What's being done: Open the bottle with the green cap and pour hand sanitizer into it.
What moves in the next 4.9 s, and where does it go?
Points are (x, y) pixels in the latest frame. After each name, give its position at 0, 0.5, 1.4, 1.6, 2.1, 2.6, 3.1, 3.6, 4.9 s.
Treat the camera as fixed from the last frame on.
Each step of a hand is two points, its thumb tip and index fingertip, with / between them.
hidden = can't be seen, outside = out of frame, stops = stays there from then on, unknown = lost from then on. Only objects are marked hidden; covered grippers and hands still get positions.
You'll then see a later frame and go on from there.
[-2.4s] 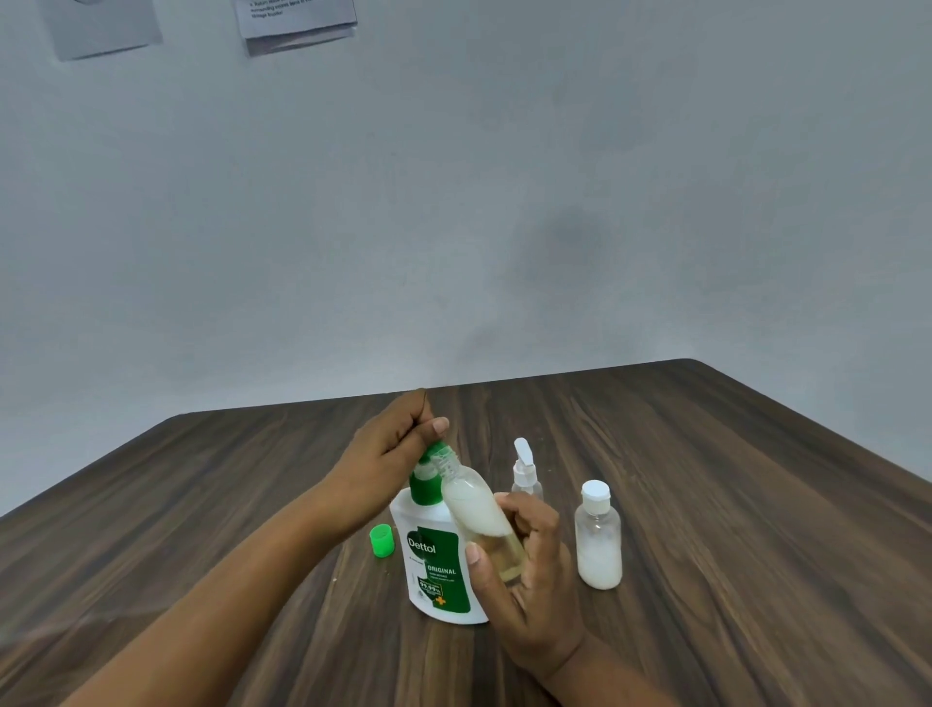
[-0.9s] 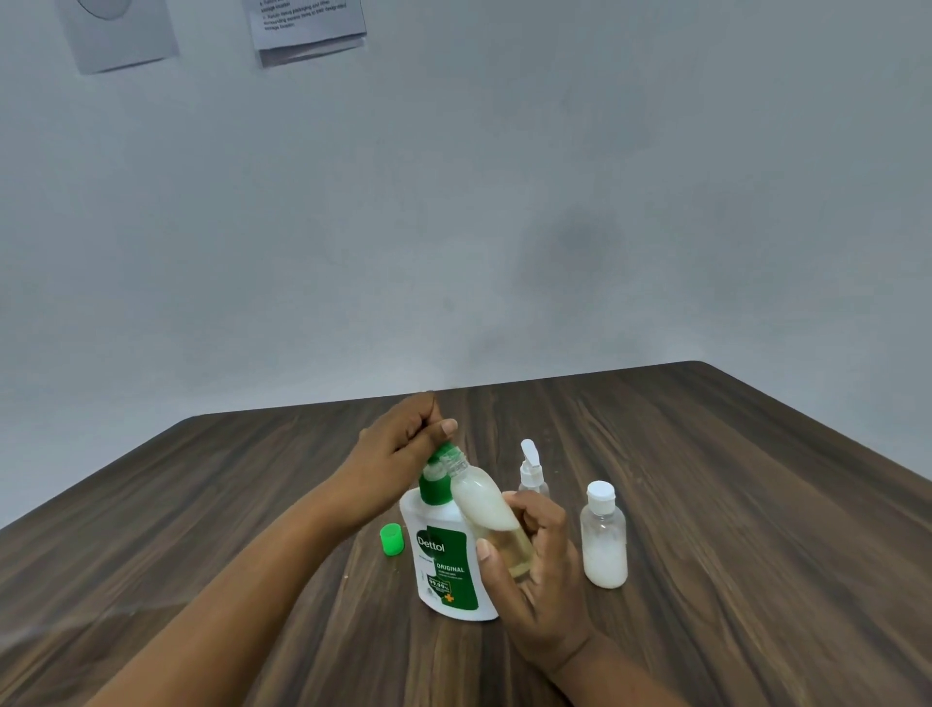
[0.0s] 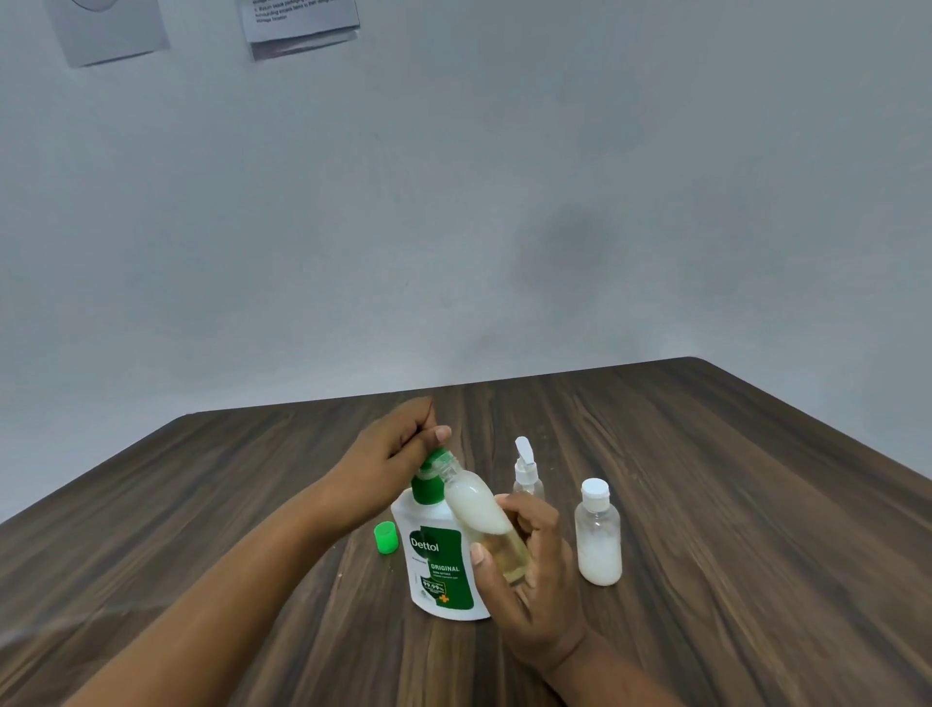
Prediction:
left hand: (446, 424)/(422, 449) (448, 413)/(424, 440) (449, 426)/(423, 451) (446, 421)/(423, 444) (450, 423)/(427, 444) (446, 425)/(429, 450) (448, 430)/(427, 453) (447, 430)/(430, 453) (380, 463)/(388, 469)

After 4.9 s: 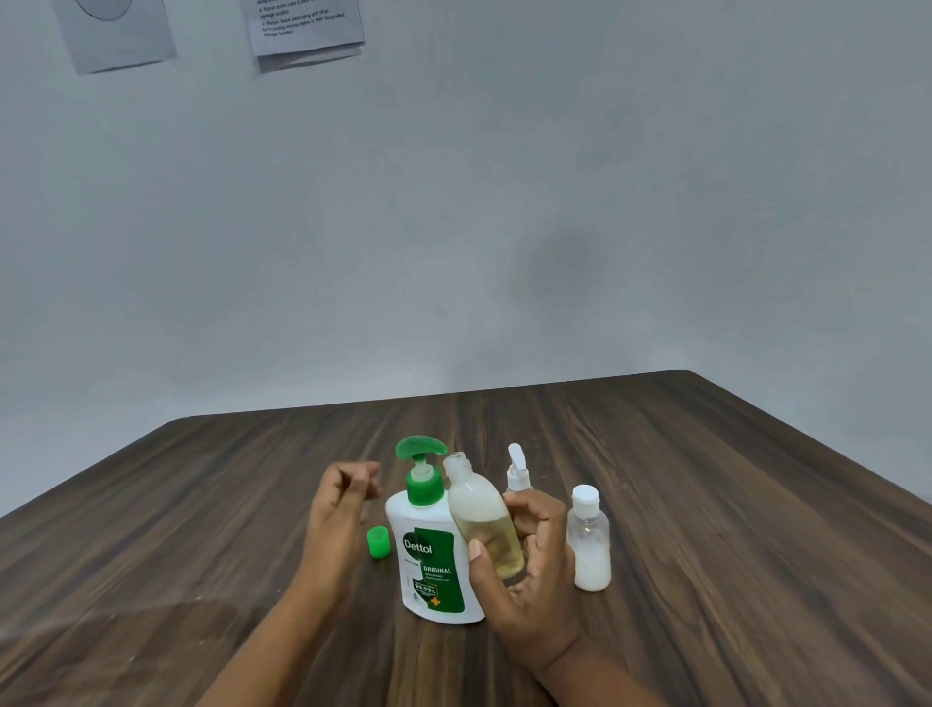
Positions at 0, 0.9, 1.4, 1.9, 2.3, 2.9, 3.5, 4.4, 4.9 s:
small oval bottle of yellowish liquid: (484, 520) (472, 550) (483, 554) (486, 558) (495, 556) (497, 557) (495, 555) (494, 590) (493, 618)
green bottle cap: (379, 542) (302, 516) (425, 512) (457, 502) (467, 495) (470, 496) (470, 502) (492, 529) (492, 565)
left hand: (374, 466)/(382, 473) (323, 504)/(283, 465) (461, 500)/(439, 468) (471, 502)/(470, 467) (491, 499)/(450, 442) (474, 491)/(431, 438) (482, 494)/(436, 447) (506, 537)/(501, 502) (504, 592)/(509, 546)
right hand: (470, 538)/(500, 492) (459, 570)/(486, 521) (469, 566)/(499, 514) (480, 561)/(495, 508) (493, 551)/(507, 497) (493, 551)/(506, 495) (488, 554)/(502, 501) (471, 575)/(448, 536) (465, 618)/(454, 617)

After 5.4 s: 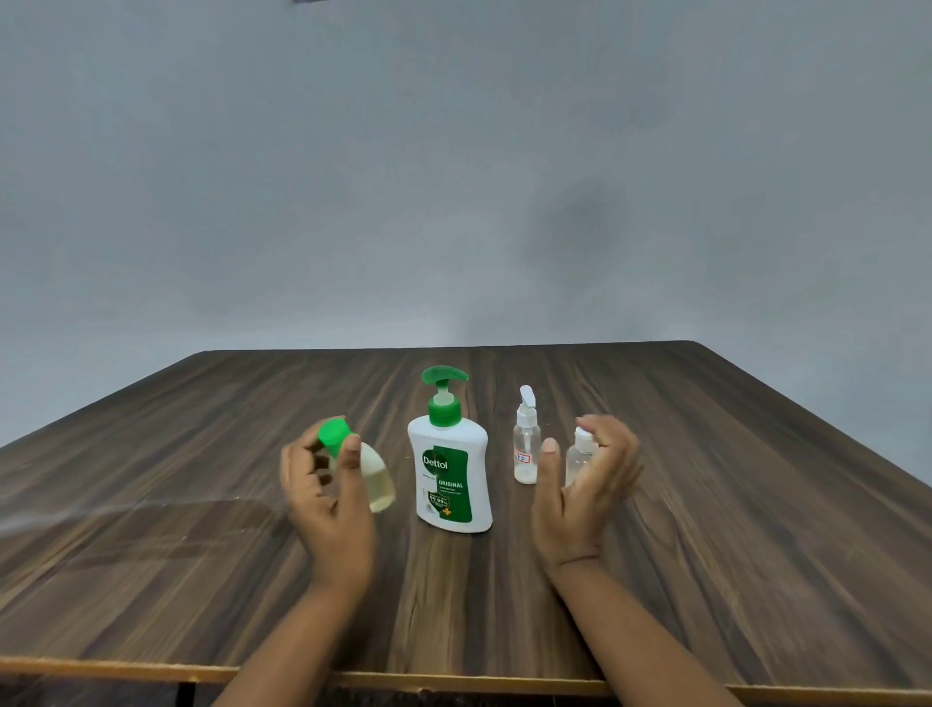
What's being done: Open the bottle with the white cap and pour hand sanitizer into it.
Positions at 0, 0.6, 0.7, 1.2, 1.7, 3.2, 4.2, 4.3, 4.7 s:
small oval bottle of yellowish liquid: (366, 472) (353, 459) stops
small clear round bottle of white liquid: (581, 469) (580, 470) (583, 468) (489, 475) (473, 488) (488, 470) (517, 450) (521, 447) (506, 429)
white bottle cap: (585, 439) (583, 437) (590, 437) (441, 469) (424, 486) (433, 474) (369, 521) stops
left hand: (352, 440)/(341, 425) (365, 423)/(347, 419) (363, 424)/(343, 422) (431, 483)/(428, 437) (430, 473)/(419, 469) (416, 428)/(437, 501) (383, 520)/(359, 519) (378, 513)/(353, 501) (385, 514)/(357, 512)
right hand: (554, 438)/(576, 419) (554, 470)/(602, 442) (561, 460)/(599, 446) (478, 479)/(470, 442) (475, 481)/(465, 457) (496, 474)/(479, 440) (498, 451)/(519, 410) (505, 452)/(534, 415) (500, 447)/(517, 407)

